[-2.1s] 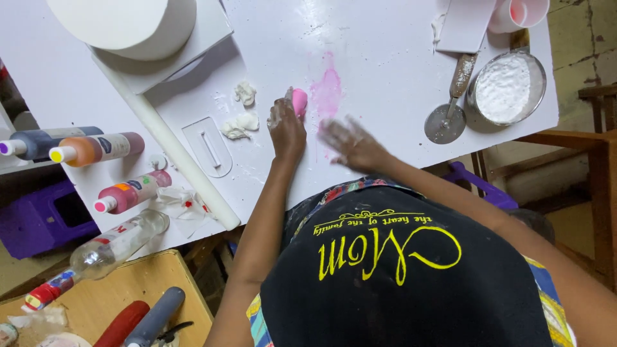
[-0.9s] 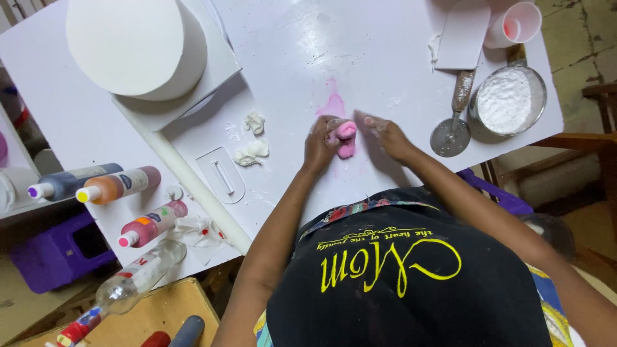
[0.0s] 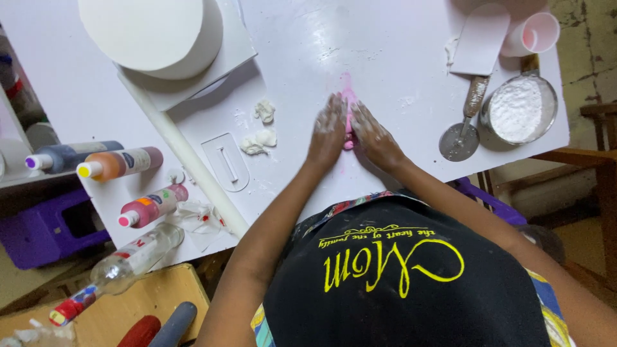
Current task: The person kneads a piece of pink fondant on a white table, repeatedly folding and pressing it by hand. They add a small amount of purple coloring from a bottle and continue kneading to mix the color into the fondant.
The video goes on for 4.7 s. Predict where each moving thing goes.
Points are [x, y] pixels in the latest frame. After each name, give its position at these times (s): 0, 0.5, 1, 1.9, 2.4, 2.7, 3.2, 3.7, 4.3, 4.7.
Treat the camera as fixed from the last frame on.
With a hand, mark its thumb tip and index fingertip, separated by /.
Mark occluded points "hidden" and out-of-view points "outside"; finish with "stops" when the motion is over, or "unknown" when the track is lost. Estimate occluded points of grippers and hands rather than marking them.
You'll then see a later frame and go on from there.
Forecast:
pink fondant piece: [348, 138] [346, 124] [361, 140] [342, 120] [354, 136] [346, 118] [352, 149] [360, 138] [418, 119] [418, 149]
left hand: [346, 137]/[344, 104] [342, 124]/[338, 111] [356, 165]/[359, 144] [341, 138]/[337, 116] [345, 155]/[344, 145] [339, 116]/[335, 86] [342, 174]/[346, 160] [368, 158]/[359, 138] [330, 139]/[328, 120] [299, 127]/[317, 146]
right hand: [360, 130]/[350, 117] [354, 111]/[356, 107] [371, 153]/[377, 130] [346, 133]/[347, 119] [368, 150]/[361, 141] [361, 100]/[356, 97] [370, 165]/[372, 149] [360, 142]/[369, 103] [424, 113]/[416, 106] [419, 109]/[411, 141]

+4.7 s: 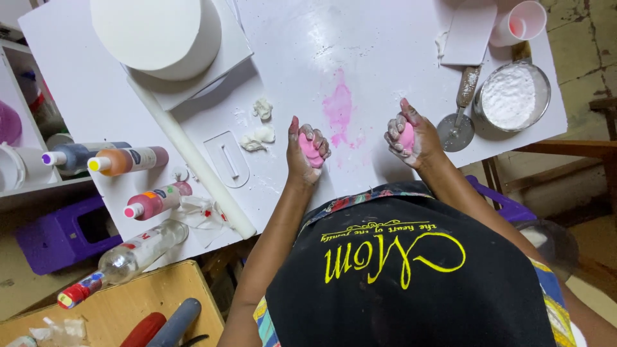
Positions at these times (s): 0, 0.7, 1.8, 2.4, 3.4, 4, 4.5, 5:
pink fondant piece: [407, 137] [394, 143] [338, 139] [372, 119] [382, 121] [367, 119] [382, 104] [382, 104]
pink fondant lump: [309, 149] [321, 149] [300, 79] stops
dark coloring bottle with purple-dot cap: [86, 155] [86, 155] [86, 155] [86, 155] [86, 155] [86, 155] [86, 155] [68, 139]
left hand: [293, 119]/[311, 137] [321, 129]/[323, 128] [142, 206]/[148, 196] [381, 151]/[371, 125] [365, 133]/[355, 124] [347, 139]/[346, 114] [102, 119]/[77, 113] [83, 133]/[47, 132]
right hand: [406, 99]/[400, 130] [394, 122]/[384, 121] [355, 134]/[348, 114] [443, 146]/[428, 129] outside/[614, 101] [571, 107]/[551, 99] [503, 121]/[491, 110] [428, 125]/[415, 114]

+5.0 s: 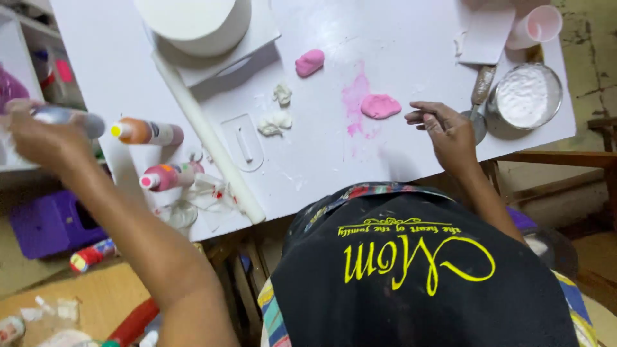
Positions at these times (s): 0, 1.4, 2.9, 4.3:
dark coloring bottle with purple-dot cap: [64, 120] [429, 128] [385, 103] [395, 108]
left hand: [81, 115]/[43, 109] [412, 97]/[423, 79] [379, 131]/[367, 95] [406, 137]/[383, 93]
right hand: [426, 114]/[413, 105] [435, 142]/[403, 128] [404, 85]/[406, 65] [380, 127]/[392, 101]

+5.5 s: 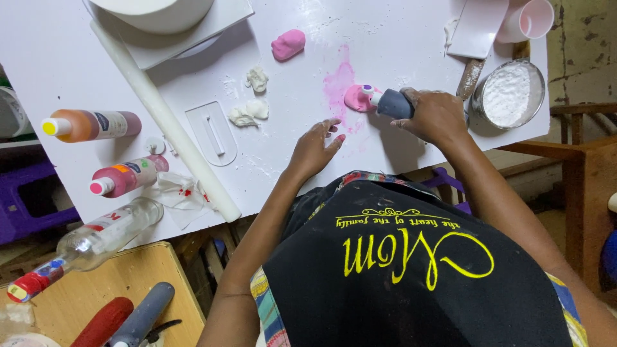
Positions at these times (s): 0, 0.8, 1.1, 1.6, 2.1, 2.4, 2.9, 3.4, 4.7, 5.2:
pink fondant piece: [359, 97] [359, 97] [359, 97] [358, 98] [370, 100] [370, 96] [358, 112] [360, 99] [338, 76] [267, 128]
dark coloring bottle with purple-dot cap: [397, 105] [406, 104] [389, 137] [254, 121] [71, 77] [78, 77] stops
left hand: [340, 142]/[338, 122] [344, 140]/[340, 120] [399, 150]/[378, 73] [243, 102]/[213, 84] [58, 49]/[7, 35] [50, 55]/[8, 48] [360, 120]/[357, 96] [356, 99]/[353, 89] [335, 82]/[325, 70] [278, 135]/[257, 122]
right hand: [397, 125]/[405, 95] [402, 126]/[414, 96] [384, 154]/[379, 120] [366, 108]/[368, 89] [385, 112]/[392, 104] [387, 99]/[387, 90] [367, 107]/[363, 109] [374, 77]/[371, 80] [344, 117]/[362, 81] [340, 79]/[345, 40]

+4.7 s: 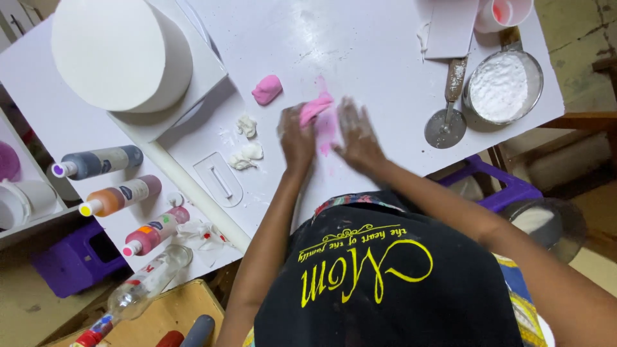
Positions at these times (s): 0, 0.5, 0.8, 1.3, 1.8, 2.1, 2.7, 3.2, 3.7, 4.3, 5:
pink fondant piece: [314, 109] [259, 169] [281, 161] [336, 135] [331, 136] [340, 131] [339, 123] [341, 134] [342, 134] [337, 141] [340, 147]
left hand: [312, 115]/[301, 106] [268, 175]/[249, 166] [293, 165]/[275, 152] [342, 142]/[334, 127] [342, 142]/[329, 128] [339, 144]/[338, 134] [332, 119]/[329, 111] [345, 134]/[339, 125] [332, 156]/[339, 145] [348, 155]/[331, 130] [333, 155]/[336, 149]
right hand: [329, 144]/[339, 107] [315, 112]/[312, 76] [342, 79]/[368, 43] [336, 121]/[331, 118] [336, 122]/[342, 131] [349, 144]/[347, 131] [350, 120]/[354, 107] [352, 122]/[356, 128] [360, 138]/[356, 131] [342, 145]/[340, 132] [356, 151]/[348, 144]

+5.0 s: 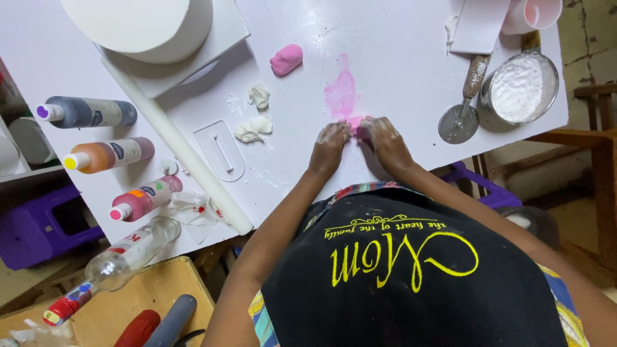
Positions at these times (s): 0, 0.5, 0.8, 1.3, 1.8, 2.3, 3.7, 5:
pink fondant piece: [357, 125] [354, 117] [357, 140] [356, 132] [352, 120] [354, 122] [337, 104] [353, 99]
left hand: [346, 135]/[349, 129] [347, 117]/[354, 97] [345, 143]/[349, 130] [349, 145]/[351, 131] [350, 114]/[350, 105] [346, 113]/[349, 104] [332, 101]/[332, 71] [362, 111]/[342, 76]
right hand: [370, 133]/[363, 126] [360, 105]/[356, 95] [370, 137]/[368, 128] [365, 132]/[363, 132] [362, 114]/[358, 105] [360, 109]/[365, 114] [351, 77]/[349, 86] [494, 90]/[496, 79]

